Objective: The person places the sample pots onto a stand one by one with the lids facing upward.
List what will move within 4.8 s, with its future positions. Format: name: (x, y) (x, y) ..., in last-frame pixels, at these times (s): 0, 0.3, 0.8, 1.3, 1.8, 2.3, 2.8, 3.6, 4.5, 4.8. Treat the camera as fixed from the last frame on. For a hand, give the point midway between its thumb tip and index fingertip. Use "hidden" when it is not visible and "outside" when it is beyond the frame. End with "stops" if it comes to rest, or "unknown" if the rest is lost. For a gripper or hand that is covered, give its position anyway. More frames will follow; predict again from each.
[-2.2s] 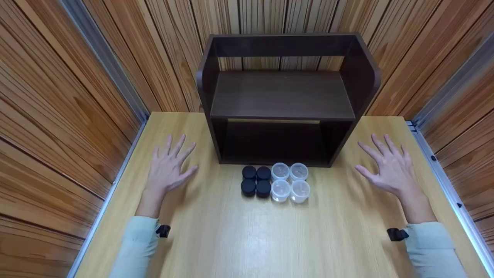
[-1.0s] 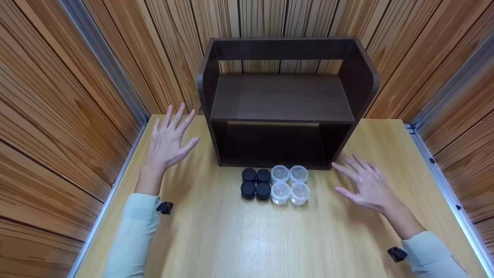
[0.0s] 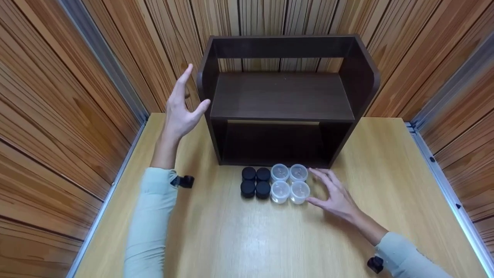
clear plastic sample pot: (299, 192) (299, 192) (299, 192) (300, 193) (300, 192) (300, 189) (298, 181) (294, 136) (269, 95) (262, 79)
right hand: (312, 184) (309, 190) (301, 197) (302, 196) (302, 194) (303, 191) (301, 184) (297, 139) (272, 94) (265, 81)

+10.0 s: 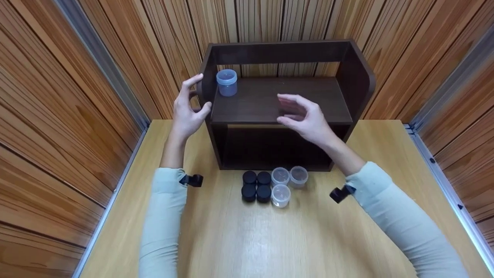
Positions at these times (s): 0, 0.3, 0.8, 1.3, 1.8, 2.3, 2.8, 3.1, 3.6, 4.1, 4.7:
clear plastic sample pot: (298, 177) (298, 177) (298, 177) (298, 177) (298, 177) (298, 177) (298, 177) (298, 177) (299, 177) (304, 178) (307, 168)
right hand: (283, 108) (290, 121) (296, 152) (306, 174) (304, 177) (301, 179) (299, 179) (299, 179) (301, 180) (306, 179) (310, 169)

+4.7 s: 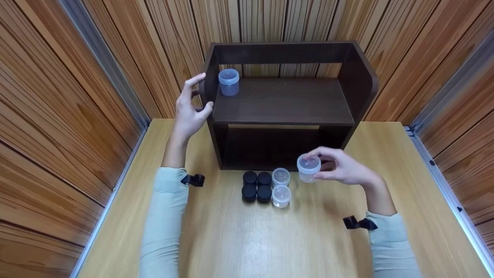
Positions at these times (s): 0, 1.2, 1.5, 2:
clear plastic sample pot: (309, 168) (269, 125) (254, 109) (245, 83)
right hand: (312, 169) (272, 126) (259, 109) (248, 82)

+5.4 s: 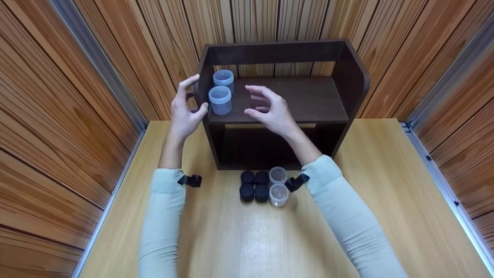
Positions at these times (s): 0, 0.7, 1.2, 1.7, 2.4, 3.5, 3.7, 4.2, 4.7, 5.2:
right hand: (250, 100) (273, 113) (287, 133) (292, 154) (291, 174) (283, 196) stops

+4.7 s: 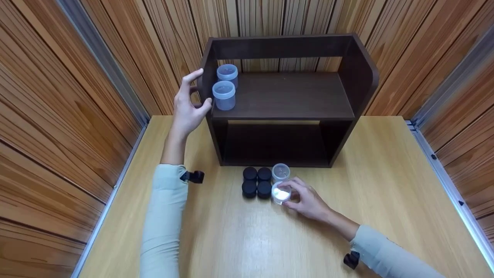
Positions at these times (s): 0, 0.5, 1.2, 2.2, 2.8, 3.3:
clear plastic sample pot: (281, 193) (284, 192) (282, 165) (278, 114) (271, 79) (265, 69)
right hand: (284, 196) (286, 195) (285, 170) (281, 116) (273, 79) (268, 68)

